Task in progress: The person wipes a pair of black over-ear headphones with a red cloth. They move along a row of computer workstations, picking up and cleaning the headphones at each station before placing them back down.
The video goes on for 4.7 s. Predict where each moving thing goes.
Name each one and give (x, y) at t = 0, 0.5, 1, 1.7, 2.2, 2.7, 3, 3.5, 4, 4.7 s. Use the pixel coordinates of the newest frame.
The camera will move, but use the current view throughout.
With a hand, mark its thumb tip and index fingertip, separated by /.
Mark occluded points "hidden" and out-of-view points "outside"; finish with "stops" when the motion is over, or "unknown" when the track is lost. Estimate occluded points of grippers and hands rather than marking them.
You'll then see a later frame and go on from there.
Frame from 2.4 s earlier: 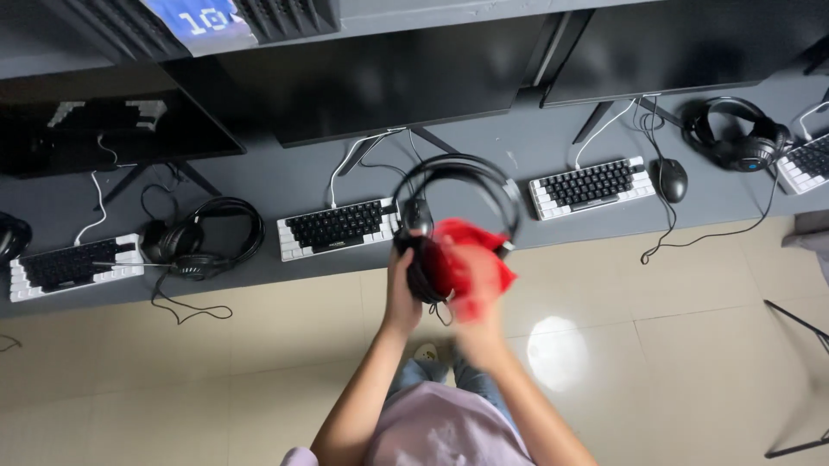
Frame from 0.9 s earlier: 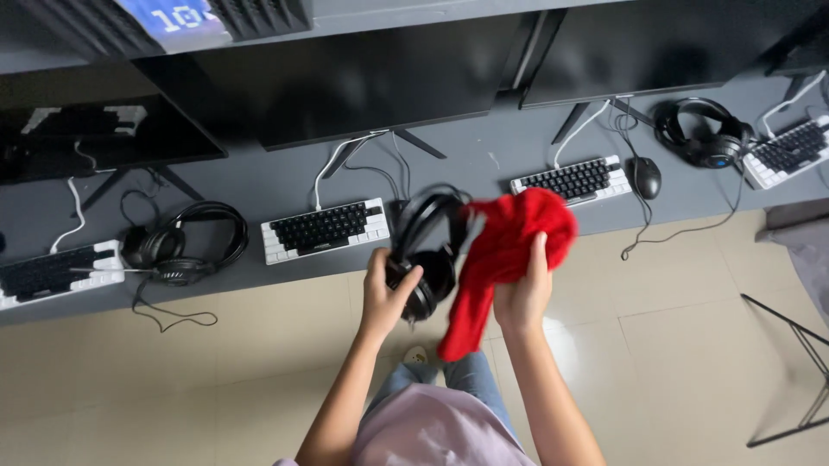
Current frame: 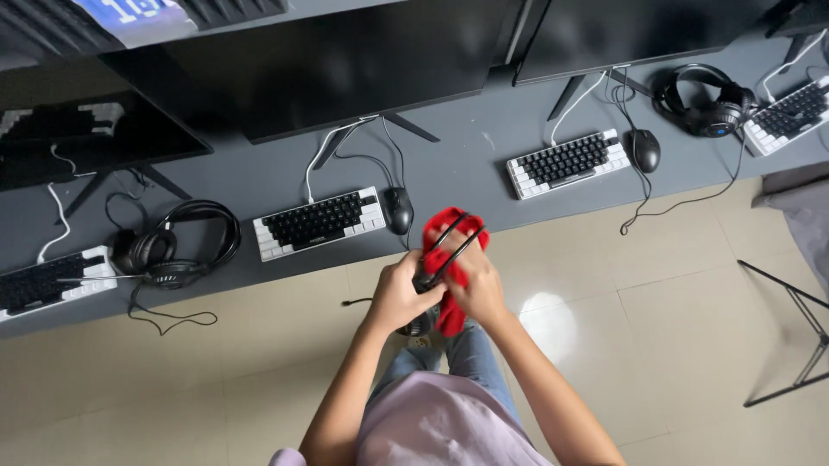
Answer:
red cloth: (453, 252) (453, 250) (459, 260) (506, 229) (540, 180) (533, 199) (524, 216) (547, 228) (652, 226) outside
black over-ear headphones: (434, 272) (441, 276) (446, 281) (461, 229) (523, 217) (525, 211) (490, 175) (460, 186) (466, 184) (466, 184)
left hand: (442, 288)/(435, 258) (454, 297)/(444, 263) (464, 289)/(454, 261) (475, 234)/(466, 212) (539, 234)/(531, 186) (530, 206)/(527, 182) (517, 188)/(507, 162) (512, 198)/(503, 168) (641, 216)/(651, 178) outside
right hand: (443, 274)/(435, 246) (457, 274)/(443, 246) (464, 254)/(453, 242) (525, 227)/(510, 213) (540, 172)/(528, 156) (541, 177)/(520, 182) (546, 195)/(521, 198) (581, 219)/(553, 215) (683, 222)/(652, 216) outside/(823, 203)

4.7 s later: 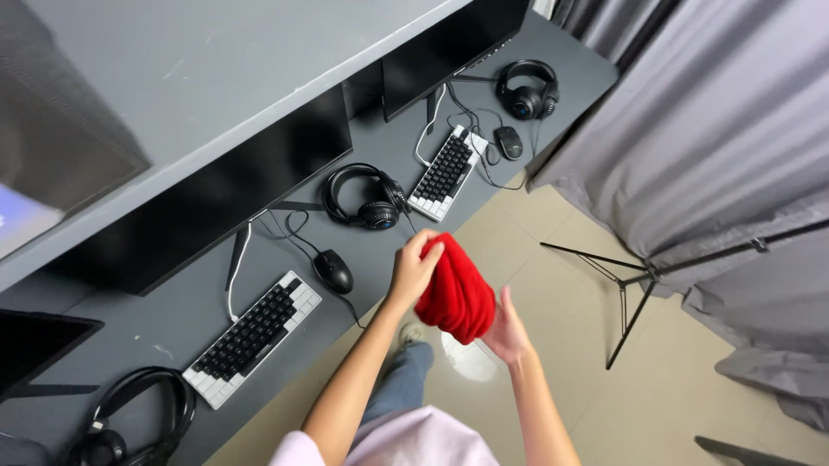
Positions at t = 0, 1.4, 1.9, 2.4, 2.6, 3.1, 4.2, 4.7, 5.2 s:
red cloth: (455, 290) (460, 203) (495, 235) (486, 224) (474, 246) (479, 232) (470, 222) (470, 262) (486, 193)
black over-ear headphones: (363, 197) (415, 201) (458, 244) (445, 229) (443, 240) (478, 255) (484, 252) (458, 219) (445, 207)
left hand: (441, 245)/(440, 239) (439, 218)/(429, 211) (452, 246)/(450, 229) (439, 233)/(431, 213) (438, 240)/(432, 220) (480, 268)/(463, 244) (493, 286)/(480, 270) (439, 266)/(426, 232) (487, 254)/(464, 231)
right hand: (496, 291)/(466, 285) (468, 234)/(464, 209) (493, 243)/(476, 217) (491, 227)/(477, 221) (475, 240)/(454, 226) (458, 193)/(442, 198) (464, 176)/(434, 207) (478, 200)/(454, 228) (481, 200)/(461, 193)

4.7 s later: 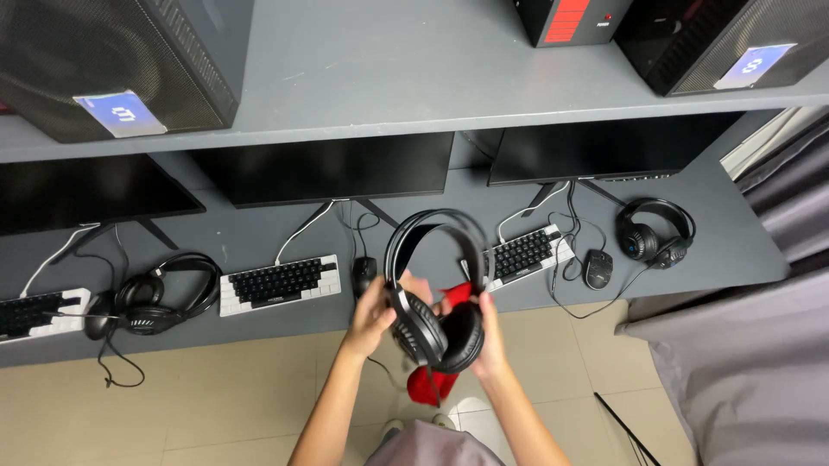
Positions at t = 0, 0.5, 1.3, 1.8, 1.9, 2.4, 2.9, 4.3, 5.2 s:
red cloth: (442, 339) (483, 287) (433, 315) (397, 347) (421, 349) (390, 375) (379, 369) (369, 344) (374, 343)
black over-ear headphones: (439, 293) (430, 274) (388, 288) (370, 302) (377, 318) (405, 343) (410, 328) (389, 306) (388, 305)
left hand: (392, 318)/(409, 285) (435, 337)/(422, 302) (376, 307)/(402, 288) (367, 324)/(384, 306) (378, 342)/(380, 316) (374, 354)/(373, 329) (379, 340)/(369, 318) (346, 317)/(340, 296) (341, 331)/(340, 297)
right hand: (484, 291)/(449, 301) (472, 290)/(464, 274) (430, 315)/(431, 277) (402, 347)/(401, 310) (429, 329)/(433, 302) (408, 347)/(389, 335) (386, 345)/(386, 321) (376, 342)/(368, 331) (396, 348)/(380, 324)

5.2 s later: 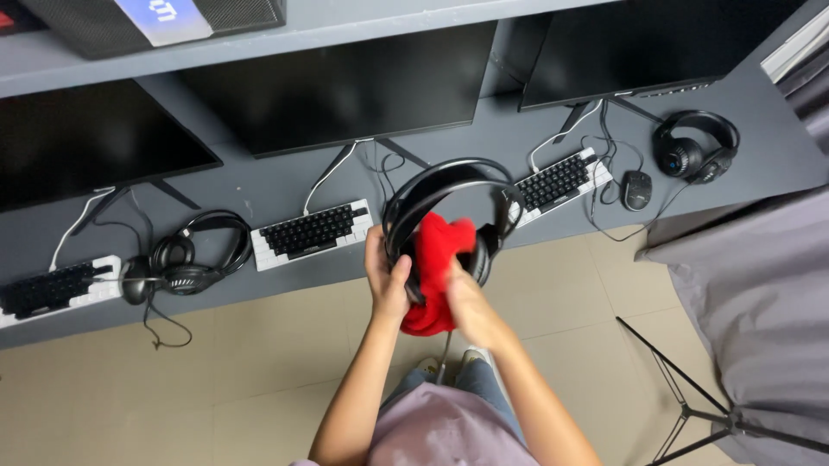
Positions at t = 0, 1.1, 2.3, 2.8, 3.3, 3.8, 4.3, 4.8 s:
red cloth: (437, 272) (430, 286) (428, 242) (431, 260) (446, 257) (449, 270) (462, 254) (446, 266)
black over-ear headphones: (451, 230) (415, 227) (414, 227) (439, 233) (436, 221) (445, 222) (444, 259) (439, 284)
left hand: (408, 260)/(396, 229) (385, 237)/(388, 227) (373, 253)/(371, 234) (409, 258)/(396, 236) (394, 243)/(392, 225) (393, 242)/(399, 223) (422, 269)/(407, 247) (439, 301)/(425, 280)
right hand: (463, 273)/(438, 254) (423, 269)/(426, 256) (426, 280)/(425, 277) (422, 246)/(405, 245) (425, 274)/(418, 261) (444, 285)/(438, 276) (469, 277)/(461, 255) (442, 294)/(435, 276)

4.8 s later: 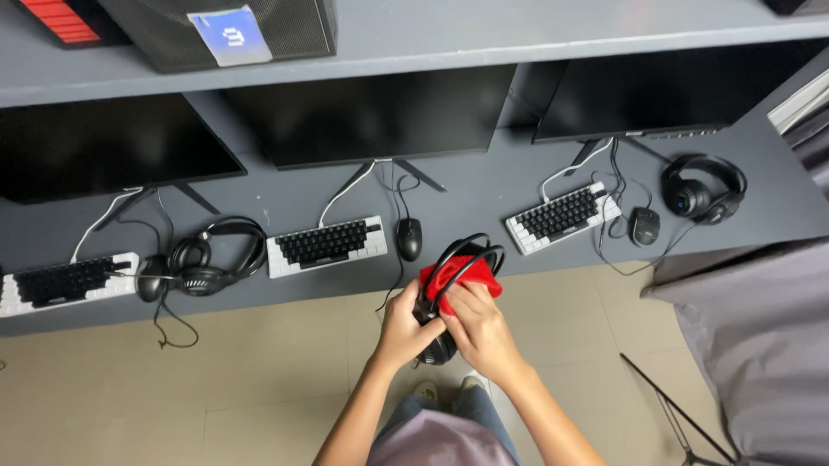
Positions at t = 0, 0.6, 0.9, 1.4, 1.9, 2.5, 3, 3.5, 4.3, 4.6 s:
red cloth: (460, 281) (474, 281) (479, 280) (514, 284) (533, 272) (518, 261) (516, 246) (527, 252) (720, 237) (800, 235)
black over-ear headphones: (451, 298) (458, 306) (465, 307) (486, 285) (520, 238) (476, 226) (457, 221) (463, 225) (465, 219) (465, 219)
left hand: (450, 315)/(438, 294) (457, 322)/(447, 300) (464, 317)/(457, 297) (483, 273)/(473, 266) (522, 229)/(512, 222) (495, 223)/(476, 198) (477, 232)/(483, 211) (502, 241)/(505, 220) (759, 205)/(765, 210) (772, 190)/(773, 195)
right hand: (454, 307)/(449, 289) (471, 309)/(470, 297) (485, 294)/(483, 286) (526, 279)/(507, 277) (537, 269)/(524, 279) (541, 237)/(521, 241) (542, 235)/(522, 237) (558, 243)/(539, 242) (703, 263)/(696, 259) outside

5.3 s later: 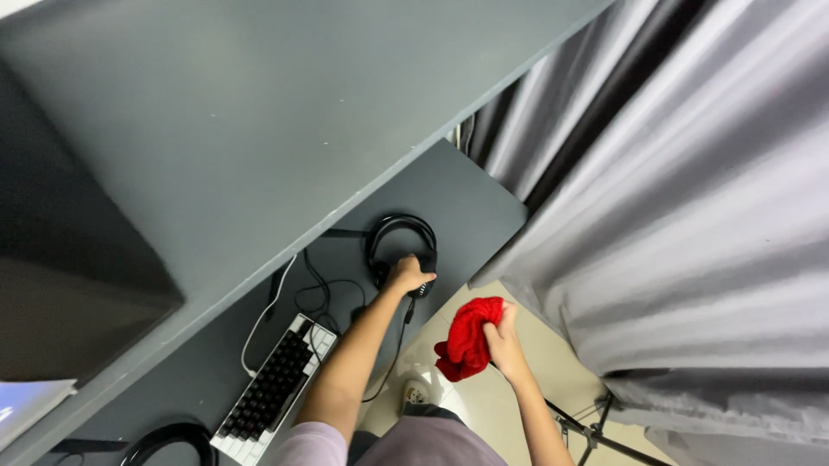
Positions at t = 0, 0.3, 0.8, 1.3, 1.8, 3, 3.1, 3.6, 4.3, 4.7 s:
red cloth: (468, 337) (483, 302) (452, 304) (440, 316) (448, 302) (436, 383) (440, 388) (387, 438) (337, 460) outside
black over-ear headphones: (402, 254) (455, 264) (434, 240) (423, 254) (435, 315) (409, 319) (410, 328) (309, 397) (255, 464) outside
left hand: (434, 275)/(416, 262) (459, 280)/(466, 273) (423, 240)/(450, 244) (417, 256)/(433, 249) (444, 337)/(445, 310) (353, 317)/(381, 300) (351, 318)/(381, 296) (352, 458)/(347, 403) outside/(284, 432) outside
right hand: (490, 322)/(494, 302) (490, 289)/(504, 274) (453, 300)/(430, 280) (441, 303)/(442, 292) (443, 287)/(439, 278) (456, 318)/(434, 326) (467, 323)/(442, 335) (404, 388)/(390, 384) (332, 465)/(345, 411) outside

